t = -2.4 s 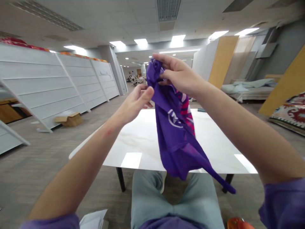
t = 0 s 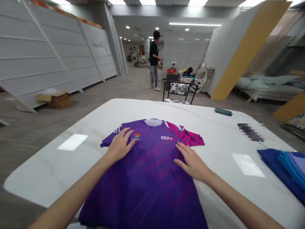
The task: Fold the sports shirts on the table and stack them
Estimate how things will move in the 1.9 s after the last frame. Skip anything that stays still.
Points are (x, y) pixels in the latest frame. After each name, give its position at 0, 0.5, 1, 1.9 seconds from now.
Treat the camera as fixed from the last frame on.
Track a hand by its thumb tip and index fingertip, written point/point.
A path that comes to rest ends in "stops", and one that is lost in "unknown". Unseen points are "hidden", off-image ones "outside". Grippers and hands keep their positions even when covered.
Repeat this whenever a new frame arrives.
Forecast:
dark purple shirt with pink stripes: (149, 170) (149, 172) (149, 170) (129, 144)
left hand: (134, 138)/(133, 130) (117, 135)/(116, 131) (132, 136)/(130, 128) (120, 114)/(118, 109)
right hand: (175, 159)/(174, 144) (178, 141)/(183, 133) (176, 140)/(182, 131) (145, 122)/(151, 113)

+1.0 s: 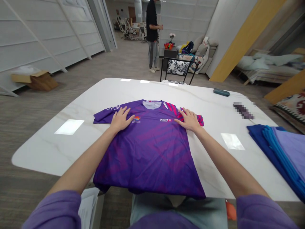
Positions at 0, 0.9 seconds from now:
dark purple shirt with pink stripes: (150, 145) (129, 124)
left hand: (132, 116)/(129, 109) (117, 95)/(113, 90)
right hand: (176, 119)/(181, 111) (144, 103)/(150, 94)

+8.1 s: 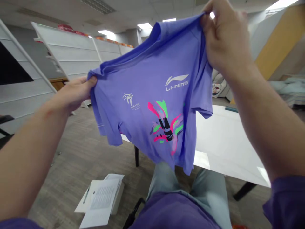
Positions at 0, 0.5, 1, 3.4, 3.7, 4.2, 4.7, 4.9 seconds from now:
lavender Li-Ning shirt: (155, 105) (148, 116) (144, 122) (155, 119) (152, 118) (150, 117) (148, 120) (148, 120)

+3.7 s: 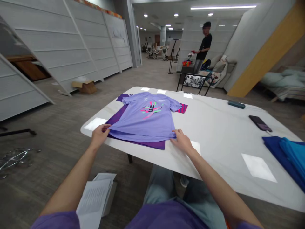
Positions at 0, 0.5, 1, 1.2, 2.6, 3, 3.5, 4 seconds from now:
blue PEAK shirt: (295, 153) (295, 153) (295, 153) (295, 153) hidden outside (300, 204) outside
left hand: (112, 129)/(111, 126) (99, 121)/(99, 119) (111, 131)/(110, 127) (151, 142)/(152, 136) unknown
right hand: (171, 138)/(172, 132) (167, 136)/(165, 136) (171, 152)/(170, 149) (210, 154)/(209, 150) outside/(273, 223) (281, 200)/(260, 178) unknown

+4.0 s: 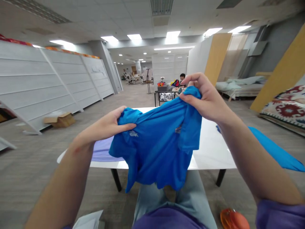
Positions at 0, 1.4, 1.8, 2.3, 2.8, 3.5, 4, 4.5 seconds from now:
blue PEAK shirt: (160, 143) (73, 95) (97, 112) (111, 122) (119, 128) (126, 134) stops
blue shirt with white graphic and lettering: (274, 149) (274, 149) (274, 149) (274, 149) (274, 149) (274, 149) (274, 149) (262, 143)
right hand: (180, 96)/(181, 84) (147, 12)/(144, 15) unknown

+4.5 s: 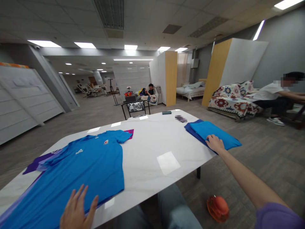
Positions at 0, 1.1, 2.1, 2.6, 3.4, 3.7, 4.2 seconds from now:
blue shirt with white graphic and lettering: (215, 134) (207, 201) (104, 218) (119, 189) hidden hidden hidden
right hand: (206, 139)/(206, 139) (189, 161)/(175, 168) (171, 180)/(172, 176) (164, 110)/(169, 117) (119, 156)/(132, 153) (129, 159)/(143, 152) (152, 156)/(149, 152)

